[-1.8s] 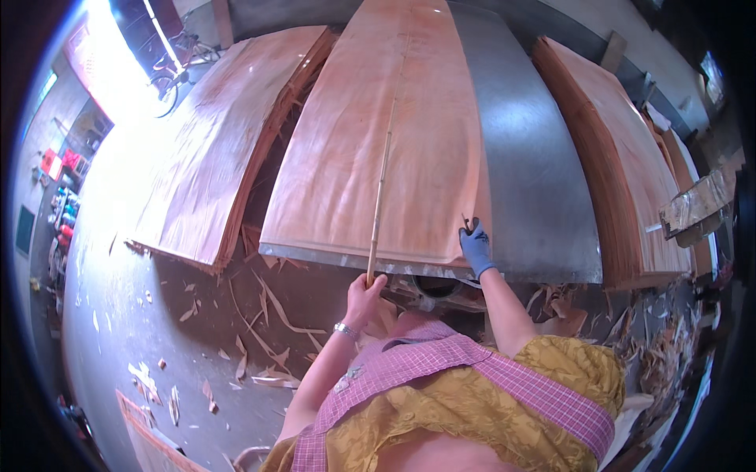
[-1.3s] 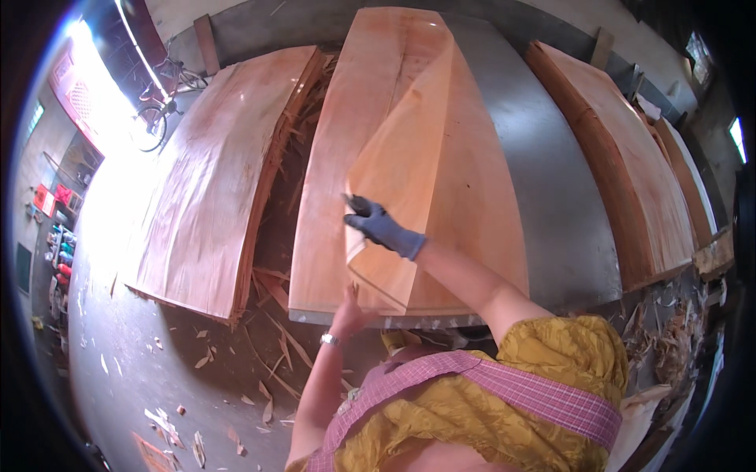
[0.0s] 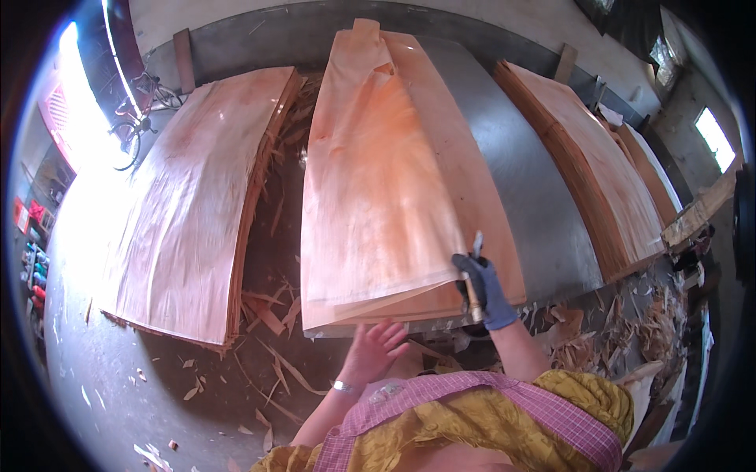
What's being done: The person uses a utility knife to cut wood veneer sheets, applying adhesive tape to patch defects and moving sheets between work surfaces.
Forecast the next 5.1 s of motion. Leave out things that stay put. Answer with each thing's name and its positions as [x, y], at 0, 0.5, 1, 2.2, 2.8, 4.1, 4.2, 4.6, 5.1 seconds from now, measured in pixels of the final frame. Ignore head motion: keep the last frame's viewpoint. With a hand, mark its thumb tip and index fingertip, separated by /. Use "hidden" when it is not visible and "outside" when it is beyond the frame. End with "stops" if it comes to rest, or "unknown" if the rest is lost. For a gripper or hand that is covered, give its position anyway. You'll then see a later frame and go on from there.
bamboo stick: [443, 201] [570, 234] hidden hidden hidden hidden hidden hidden [587, 189]
utility knife: [476, 250] [589, 286] [574, 256] [563, 289] [572, 286] [575, 292] [572, 286] [604, 286] [607, 269]
large veneer sheet with a hole: [372, 183] [428, 184] [430, 165] [442, 169] [444, 171] [467, 175] [468, 171] [486, 172] [474, 171]
left hand: [360, 323]/[391, 321] [332, 385]/[339, 370] [383, 295]/[386, 301] [417, 294]/[421, 300] [415, 290]/[415, 292] [392, 288]/[395, 294] [398, 284]/[400, 291] [395, 285]/[398, 293] [405, 286]/[408, 292]
right hand: [460, 257]/[463, 264] [579, 292]/[574, 289] [569, 259]/[565, 260] [562, 288]/[565, 290] [578, 284]/[579, 288] [574, 293]/[577, 293] [573, 286]/[576, 285] [594, 284]/[596, 287] [602, 266]/[601, 275]

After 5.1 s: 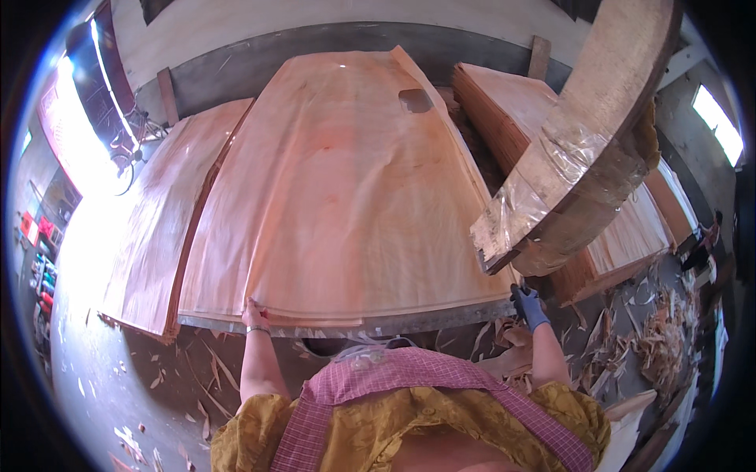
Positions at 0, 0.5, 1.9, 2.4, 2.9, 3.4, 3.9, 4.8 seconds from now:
bamboo stick: [475, 183] [480, 189] [351, 221] [343, 223] [408, 211] [566, 178] [604, 242] [604, 242]
utility knife: [522, 288] [522, 297] [360, 301] [414, 393] [491, 414] [520, 433] [511, 462] [554, 464]
large veneer sheet with a hole: [372, 183] [373, 184] [360, 187] [452, 188] stops
smaller pale veneer sheet: [626, 419] [626, 419] [626, 419] [626, 419] [626, 419] [626, 419] [626, 419] [620, 446]
left hand: [248, 294]/[252, 301] [248, 293]/[251, 300] [259, 308]/[261, 313] [344, 327]/[336, 338] [431, 281]/[425, 296] [581, 247]/[574, 259] [619, 295]/[614, 298] [604, 423]/[589, 427]
right hand: [512, 284]/[513, 297] [506, 293]/[509, 304] [352, 299]/[357, 306] [404, 392]/[401, 393] [487, 413]/[479, 415] [522, 428]/[511, 429] [516, 455]/[508, 456] [557, 459]/[553, 462]

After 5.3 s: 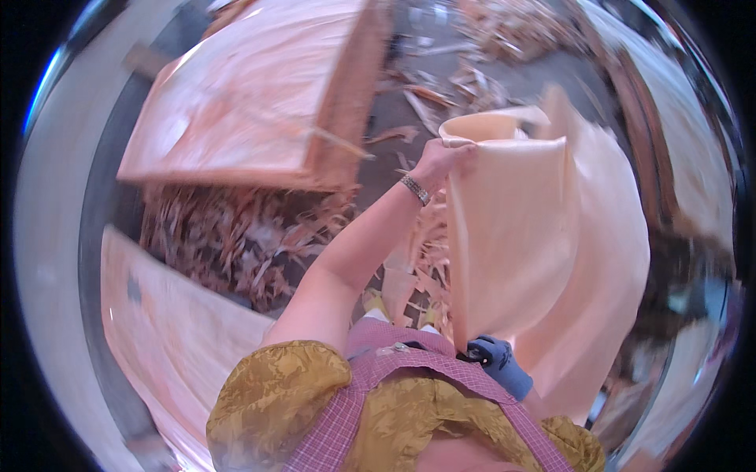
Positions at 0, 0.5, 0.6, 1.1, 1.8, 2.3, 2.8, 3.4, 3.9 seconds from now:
utility knife: [475, 354] [263, 148] [214, 135] [115, 189] [87, 292] [132, 297] [140, 291] [164, 290] [153, 282]
smaller pale veneer sheet: [508, 224] [193, 148] [155, 166] [111, 278] [118, 347] [176, 341] [214, 347] [265, 349] [258, 337]
left hand: [472, 149]/[473, 148] [128, 211]/[133, 204] [114, 244]/[118, 235] [95, 318]/[97, 322] [103, 347]/[107, 355] [145, 329]/[151, 338] [162, 372]/[168, 385] [286, 385]/[306, 388] [165, 313]/[171, 328]
right hand: [468, 358]/[466, 346] [259, 158]/[254, 146] [213, 142]/[206, 135] [115, 193]/[113, 190] [88, 291]/[86, 294] [132, 295]/[131, 299] [142, 292]/[136, 292] [166, 293]/[157, 293] [154, 284]/[147, 284]

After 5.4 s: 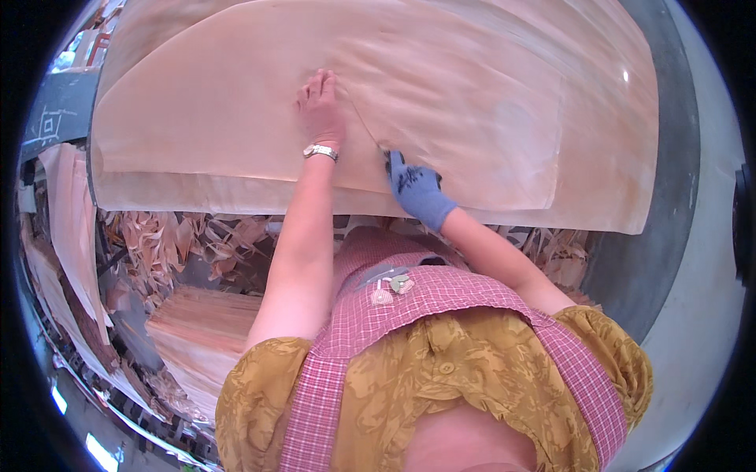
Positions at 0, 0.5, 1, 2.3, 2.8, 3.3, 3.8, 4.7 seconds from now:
utility knife: [387, 158] [497, 197] [469, 90] [526, 179] [544, 206] [486, 155] [494, 154] [485, 158]
smaller pale veneer sheet: [343, 106] [343, 106] [343, 106] [343, 106] [343, 106] [310, 108] [308, 91] [340, 66]
left hand: [330, 92]/[331, 74] [371, 102]/[365, 78] [380, 104]/[371, 85] [513, 149]/[525, 130] [525, 163]/[533, 141] [278, 168]/[274, 181] [276, 65]/[278, 74] [343, 26]/[338, 12]
right hand: [394, 172]/[398, 157] [506, 200]/[500, 195] [477, 98]/[473, 93] [528, 192]/[532, 182] [536, 207]/[538, 197] [487, 156]/[491, 153] [494, 156]/[498, 152] [486, 160]/[489, 157]

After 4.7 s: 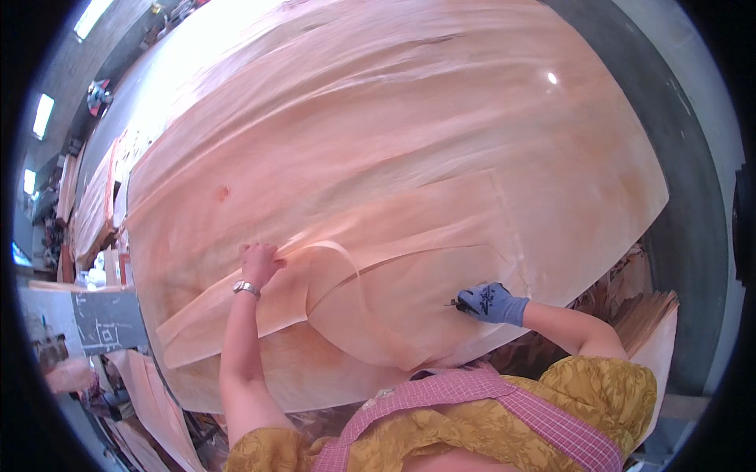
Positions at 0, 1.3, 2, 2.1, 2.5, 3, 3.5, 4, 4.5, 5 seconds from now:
utility knife: [462, 306] [482, 275] [188, 349] [154, 365] [72, 369] [82, 387] [147, 440] [293, 428] [351, 355] [397, 338]
smaller pale veneer sheet: [325, 254] [226, 203] [215, 222] stops
white tape strip: hidden hidden [69, 349] [76, 357] [93, 367] [100, 376] [160, 437] [278, 399] [330, 327] [375, 330]
left hand: [285, 262]/[275, 248] [162, 376]/[156, 371] [69, 358]/[74, 352] [72, 366]/[74, 360] [103, 382]/[104, 380] [109, 393]/[111, 380] [106, 418]/[118, 410] [264, 396]/[263, 391] [315, 302]/[309, 295] [308, 331]/[311, 317]
right hand: [463, 308]/[467, 301] [477, 279]/[480, 281] [188, 353]/[192, 352] [154, 369]/[155, 366] [76, 374]/[74, 369] [85, 389]/[85, 386] [141, 439]/[133, 428] [278, 427]/[279, 417] [339, 358]/[338, 356] [394, 344]/[396, 341]

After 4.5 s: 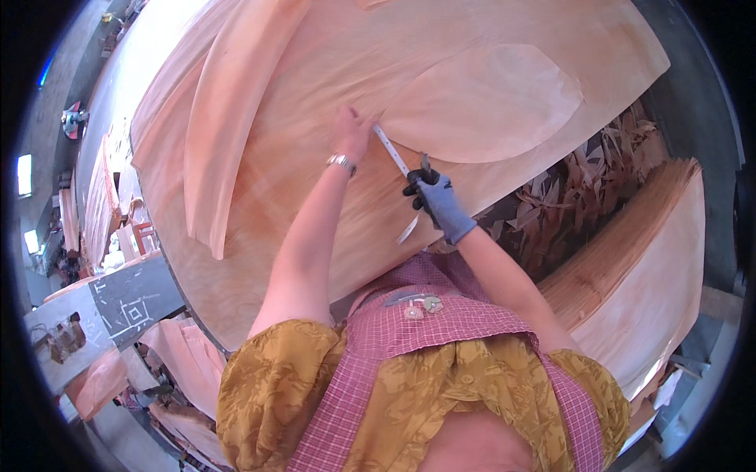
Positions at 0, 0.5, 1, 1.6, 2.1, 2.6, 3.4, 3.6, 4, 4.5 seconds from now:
utility knife: [425, 170] [473, 135] [561, 155] [580, 117] [534, 55] [523, 54] [587, 51] [614, 69] [634, 104] [639, 108]
large veneer sheet with a hole: [360, 100] [360, 100] [360, 100] [360, 100] [360, 100] [360, 100] [398, 110] [389, 111] [403, 93] [403, 74]
white tape strip: [392, 151] [451, 131] [545, 141] [567, 109] [523, 58] [511, 63] [498, 50] stops
left hand: [371, 122]/[362, 119] [368, 156]/[369, 137] [547, 167]/[549, 139] [574, 130]/[579, 104] [511, 81]/[503, 55] [508, 76]/[500, 49] [352, 249]/[352, 274] [362, 275]/[370, 274] [353, 276]/[357, 280] [352, 279]/[355, 278]
right hand: [413, 175]/[409, 177] [473, 140]/[473, 141] [558, 155]/[557, 153] [576, 120]/[578, 122] [531, 61]/[527, 62] [516, 59]/[516, 65] [588, 51]/[587, 41] [613, 74]/[618, 74] [623, 100]/[624, 98] [631, 101]/[632, 99]

